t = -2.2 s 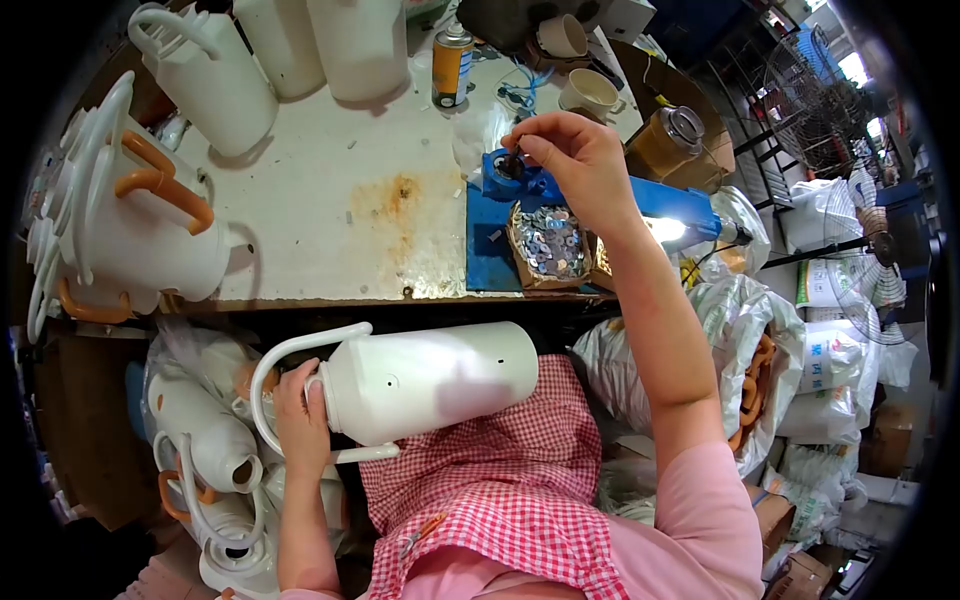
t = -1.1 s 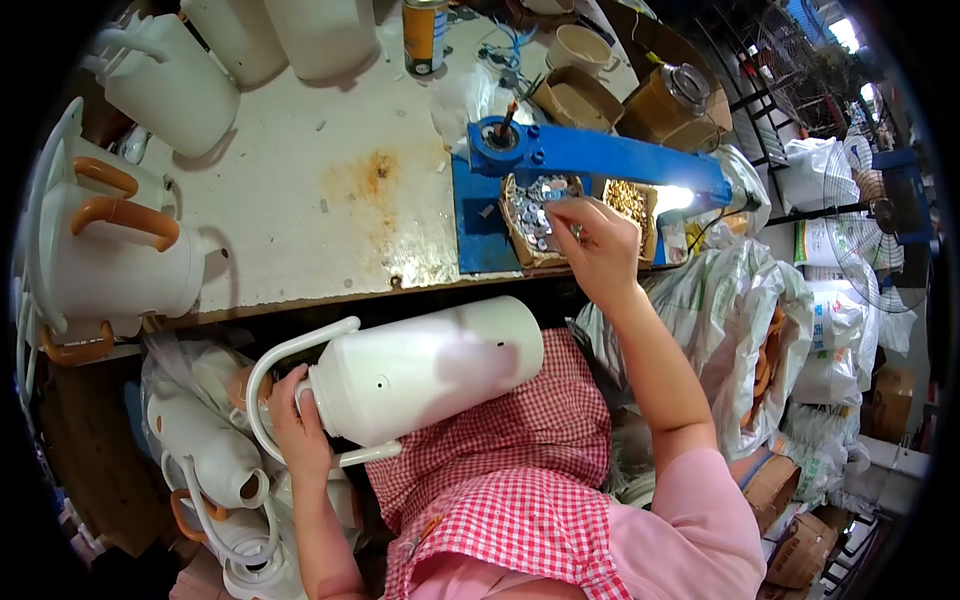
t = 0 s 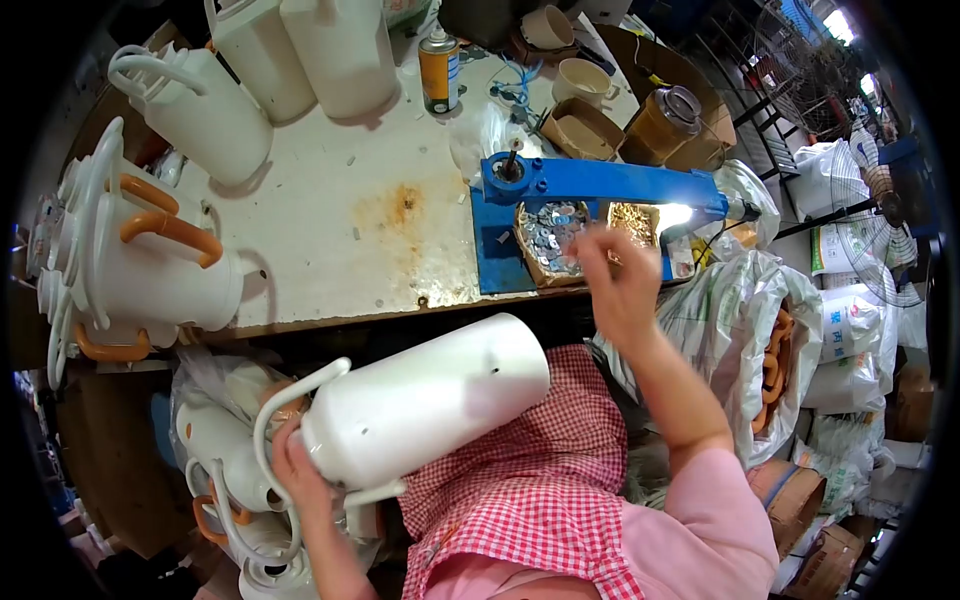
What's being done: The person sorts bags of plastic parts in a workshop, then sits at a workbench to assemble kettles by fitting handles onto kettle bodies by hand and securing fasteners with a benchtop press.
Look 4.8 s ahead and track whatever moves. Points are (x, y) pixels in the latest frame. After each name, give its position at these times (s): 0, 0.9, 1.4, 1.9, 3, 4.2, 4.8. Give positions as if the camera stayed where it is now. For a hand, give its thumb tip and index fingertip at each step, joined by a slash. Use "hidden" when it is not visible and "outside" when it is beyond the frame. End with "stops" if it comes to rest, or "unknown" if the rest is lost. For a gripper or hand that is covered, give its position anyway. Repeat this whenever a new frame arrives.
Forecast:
white plastic kettle body: (426, 402) (549, 175) (565, 175) (567, 178) (593, 188) (604, 193) (544, 190)
orange plastic handle: hidden hidden hidden hidden hidden (840, 306) (637, 180)
left hand: (293, 437)/(297, 419) (375, 151)/(397, 152) (405, 149)/(426, 152) (414, 152)/(432, 159) (525, 154)/(510, 119) (538, 169)/(515, 125) (539, 161)/(501, 120)
right hand: (566, 251)/(567, 243) (663, 188)/(667, 164) (681, 192)/(680, 169) (678, 192)/(678, 169) (758, 300)/(756, 309) (837, 298)/(856, 278) (541, 92)/(544, 102)

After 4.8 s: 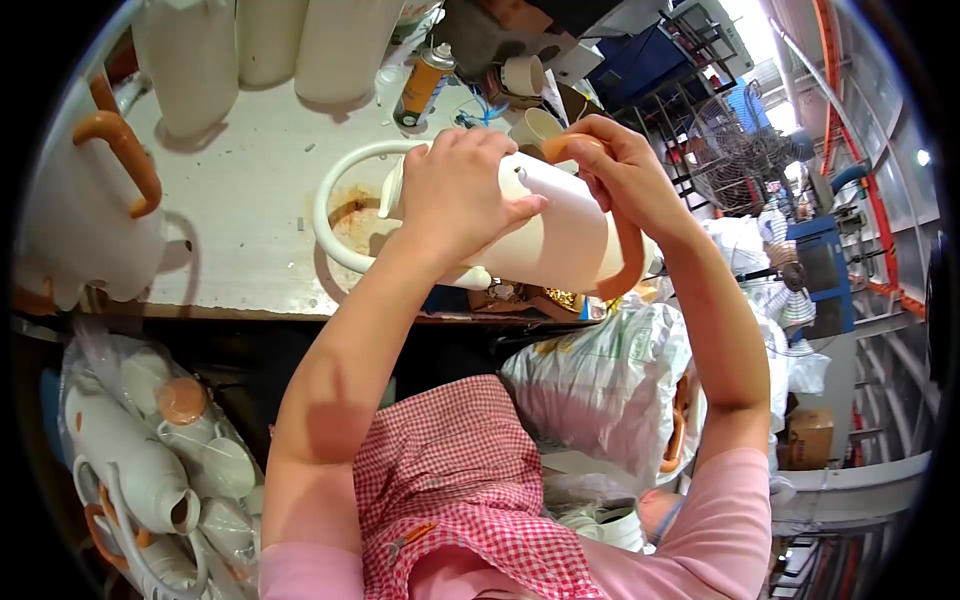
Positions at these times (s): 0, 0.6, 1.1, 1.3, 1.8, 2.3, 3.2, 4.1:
white plastic kettle body: (533, 225) (526, 235) (544, 233) (547, 227) (540, 211) (547, 223) (593, 227) (406, 473)
orange plastic handle: (627, 232) (590, 213) (573, 187) (544, 156) (539, 156) (537, 159) (608, 137) (337, 390)
left hand: (536, 198)/(507, 151) (524, 198)/(497, 159) (528, 199)/(503, 152) (530, 200)/(508, 147) (530, 197)/(514, 143) (525, 200)/(516, 149) (587, 140)/(557, 121) (338, 423)/(298, 410)
right hand: (569, 139)/(559, 147) (535, 145)/(533, 156) (522, 158)/(524, 149) (526, 165)/(538, 157) (532, 169)/(543, 158) (529, 173)/(541, 159) (652, 263)/(643, 253) (556, 283)/(562, 277)

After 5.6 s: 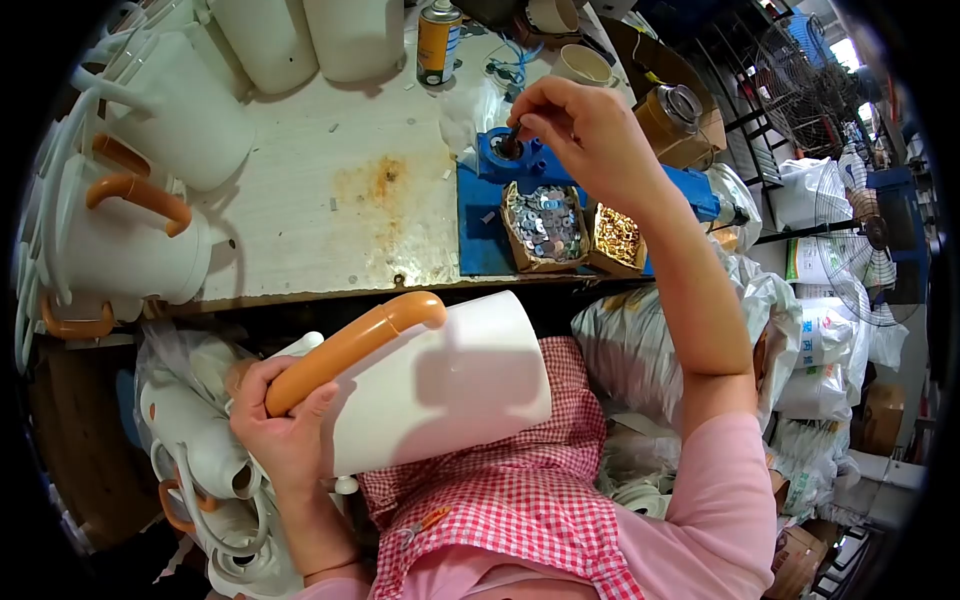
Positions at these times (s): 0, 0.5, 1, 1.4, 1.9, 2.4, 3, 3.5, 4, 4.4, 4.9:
white plastic kettle body: (427, 387) (426, 388) (437, 377) (441, 378) (416, 377) (465, 152) (487, 148) (501, 161) (518, 171) stops
orange plastic handle: (353, 342) (343, 352) (357, 343) (368, 342) (322, 326) (391, 53) (429, 61) (478, 57) (507, 76) (504, 83) (518, 91)
small silver metal washer: hidden hidden (573, 234) (530, 112) hidden hidden hidden hidden hidden hidden hidden
left hand: (334, 382)/(295, 365) (316, 391)/(280, 373) (332, 387)/(293, 371) (345, 382)/(307, 368) (292, 375)/(257, 364) (350, 96)/(302, 76) (396, 82)/(361, 75) (527, 68)/(489, 69) (542, 96)/(502, 96) (533, 99)/(495, 99) (541, 112)/(494, 96)
right hand: (534, 118)/(528, 111) (551, 230)/(548, 225) (563, 222)/(564, 218) (550, 125)/(557, 119) (561, 156)/(559, 153) (572, 158)/(554, 130) (579, 147)/(559, 133) (575, 148)/(550, 142) (578, 143)/(551, 131) stops

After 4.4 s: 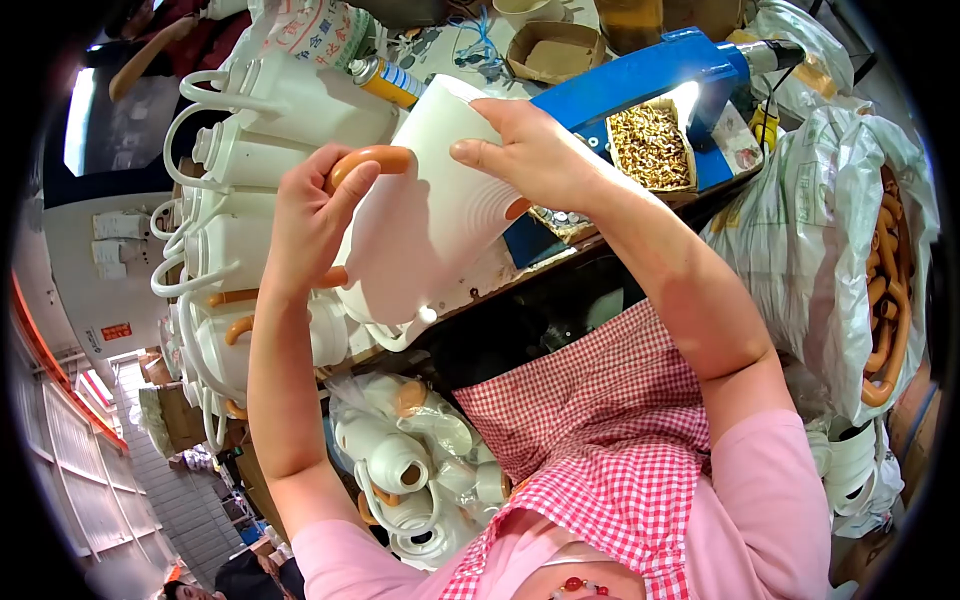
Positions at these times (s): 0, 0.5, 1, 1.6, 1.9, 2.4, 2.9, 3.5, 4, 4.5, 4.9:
white plastic kettle body: (427, 210) (427, 217) (430, 225) (412, 338) (596, 366) (614, 342) (632, 361) (636, 374) (603, 373) (613, 370) (574, 406)
orange plastic handle: (353, 168) (368, 162) (371, 164) (298, 383) (529, 423) (524, 407) (560, 406) (561, 456) (566, 450) (560, 460) (479, 482)
round white kettle base cap: hidden hidden hidden hidden hidden (850, 446) hidden (726, 293) (681, 265) (682, 313) (615, 314)
left hand: (374, 162)/(370, 173) (392, 161)/(361, 177) (389, 159)/(360, 174) (331, 348)/(330, 337) (540, 442)/(540, 408) (551, 421)/(555, 410) (576, 437)/(569, 394) (560, 477)/(546, 428) (572, 478)/(546, 444) (556, 481)/(540, 457) (491, 495)/(454, 468)
right hand: (455, 147)/(453, 132) (456, 143)/(459, 128) (453, 142)/(459, 137) (906, 277)/(911, 259) unknown

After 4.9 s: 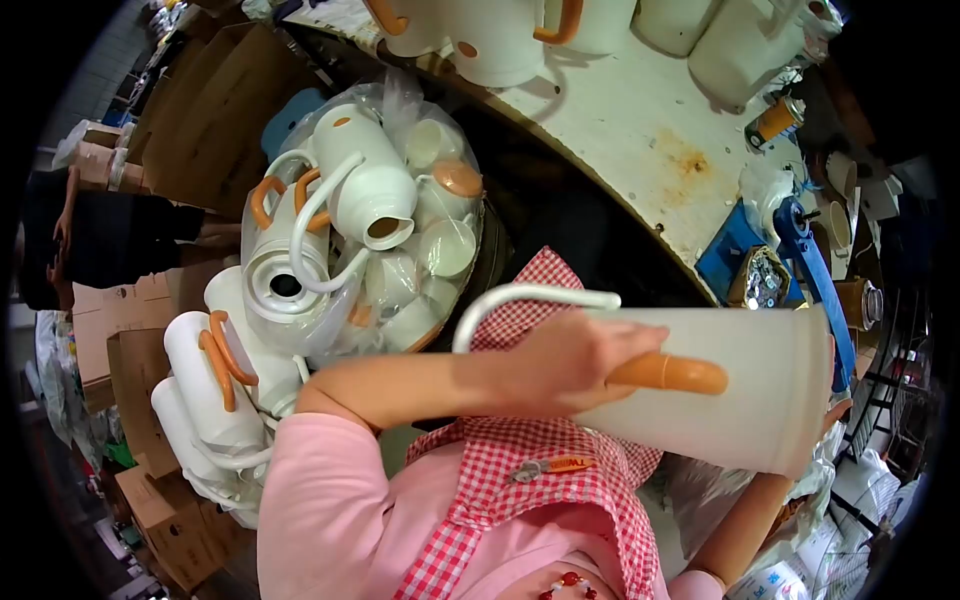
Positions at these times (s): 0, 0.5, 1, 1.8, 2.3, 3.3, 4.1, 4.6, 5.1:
white plastic kettle body: (690, 387) (420, 124) (423, 105) stops
white plastic kettle body: (746, 52) (746, 52) (746, 52) (591, 361) (585, 330) (601, 343) (623, 335) (621, 346) (606, 345)
orange plastic handle: (660, 374) (391, 114) (380, 69) stops
round white kettle base cap: (810, 390) (490, 171) (478, 145) stops
left hand: (623, 388)/(661, 340) (376, 96)/(382, 89) (581, 110)/(618, 81) (667, 338)/(686, 274) (602, 265)/(605, 230) (611, 268)/(617, 225) (605, 268)/(598, 228) (599, 265)/(595, 224) (612, 269)/(618, 225)
right hand: (820, 402)/(800, 355) (741, 332)/(721, 313) (805, 54)/(818, 62) (689, 259)/(678, 299) (798, 336)/(798, 332) (827, 217)/(825, 210) (815, 255)/(812, 252) (762, 288)/(763, 282) (835, 216)/(842, 213)

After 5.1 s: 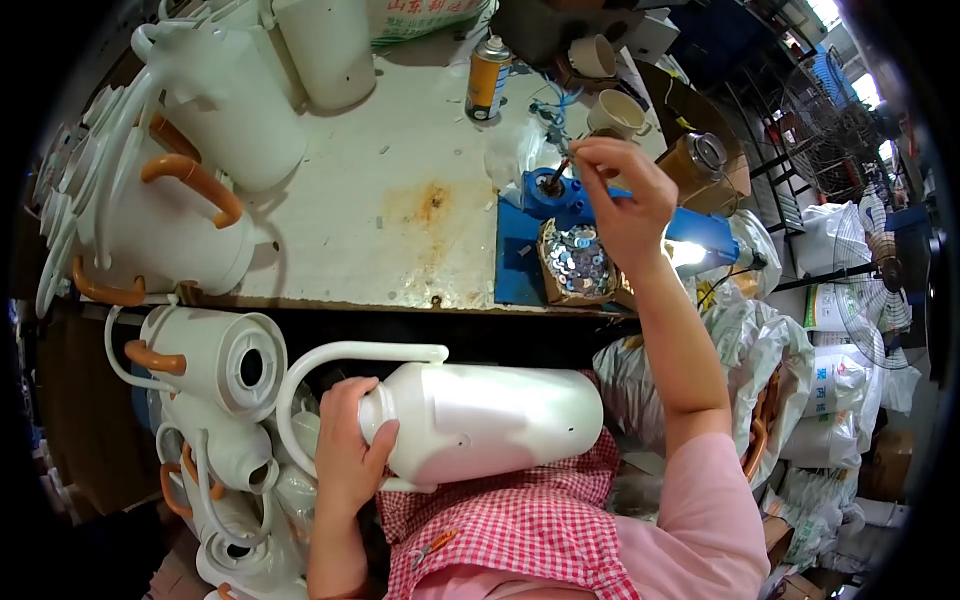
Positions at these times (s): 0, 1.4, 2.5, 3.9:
white plastic kettle body: (483, 421) (536, 200) (621, 217) (635, 230)
left hand: (396, 427)/(374, 386) (326, 158)/(347, 157) (488, 150)/(487, 146) (590, 190)/(565, 136)
right hand: (582, 162)/(586, 153) (670, 205)/(650, 184) (711, 232)/(697, 222) (825, 303)/(818, 285)

